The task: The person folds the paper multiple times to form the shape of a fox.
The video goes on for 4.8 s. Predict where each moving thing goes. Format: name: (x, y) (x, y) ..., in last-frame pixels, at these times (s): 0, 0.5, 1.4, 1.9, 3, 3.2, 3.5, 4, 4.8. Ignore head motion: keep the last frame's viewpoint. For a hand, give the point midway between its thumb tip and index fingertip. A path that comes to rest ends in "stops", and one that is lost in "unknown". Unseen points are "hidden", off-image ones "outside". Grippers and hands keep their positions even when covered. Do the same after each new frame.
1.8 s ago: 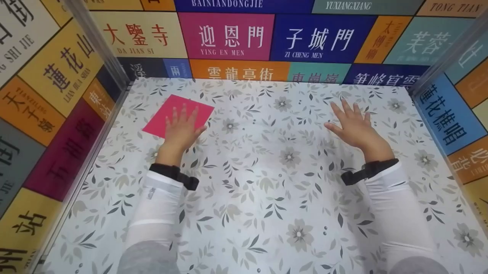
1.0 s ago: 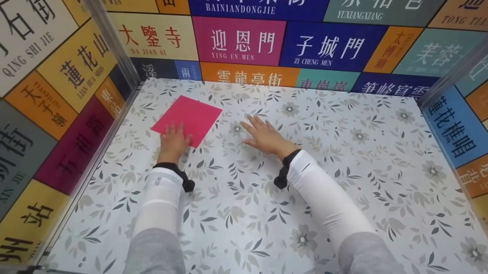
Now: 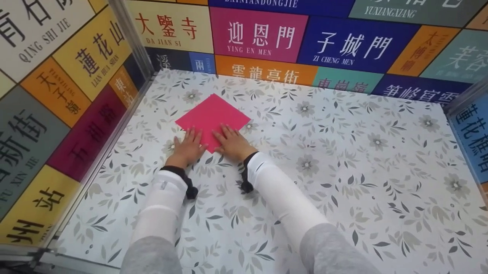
pink origami paper: (213, 122) (217, 122) (257, 139) (281, 157) (294, 179) stops
left hand: (210, 134) (213, 135) (253, 152) (276, 174) (282, 192) (265, 179) (254, 175) (258, 176) unknown

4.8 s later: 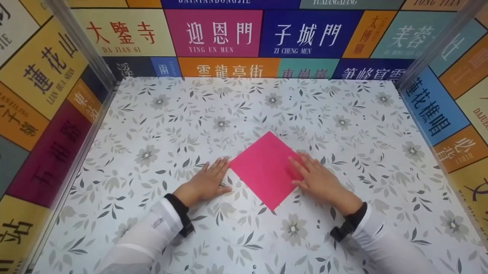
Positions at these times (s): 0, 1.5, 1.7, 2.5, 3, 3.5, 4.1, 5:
pink origami paper: (271, 168) (271, 168) (269, 168) (269, 167) (269, 168) (268, 170) (268, 171) (259, 175)
right hand: (296, 168) (308, 162) (307, 163) (306, 156) (306, 152) (304, 155) (295, 156) (263, 152)

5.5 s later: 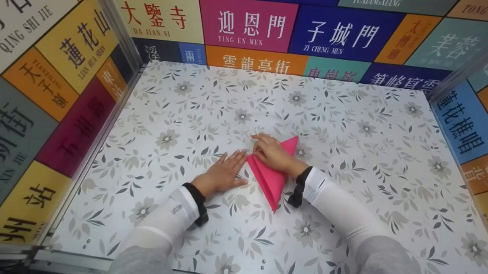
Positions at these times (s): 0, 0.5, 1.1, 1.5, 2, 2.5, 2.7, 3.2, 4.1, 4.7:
right hand: (260, 150) (253, 153) (253, 153) (252, 152) (250, 148) (249, 146) unknown

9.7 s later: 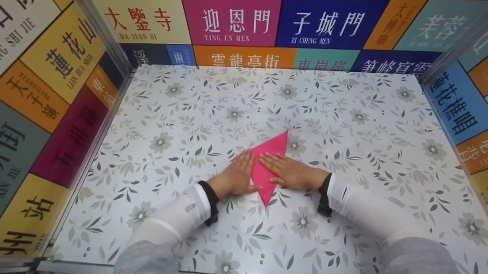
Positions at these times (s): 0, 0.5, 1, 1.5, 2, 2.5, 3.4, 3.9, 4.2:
right hand: (268, 167) (271, 161) (273, 157) (279, 150) (282, 144) (287, 136) (280, 155) (277, 165) (274, 171)

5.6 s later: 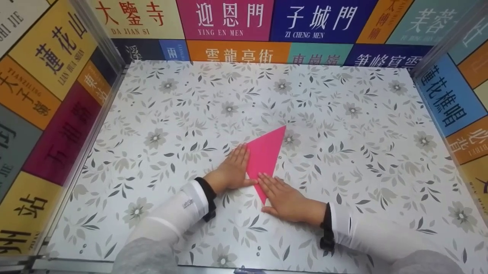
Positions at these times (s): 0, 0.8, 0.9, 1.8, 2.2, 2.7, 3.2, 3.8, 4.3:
right hand: (264, 191) (275, 155) (277, 148) (282, 131) (277, 145) (265, 171) stops

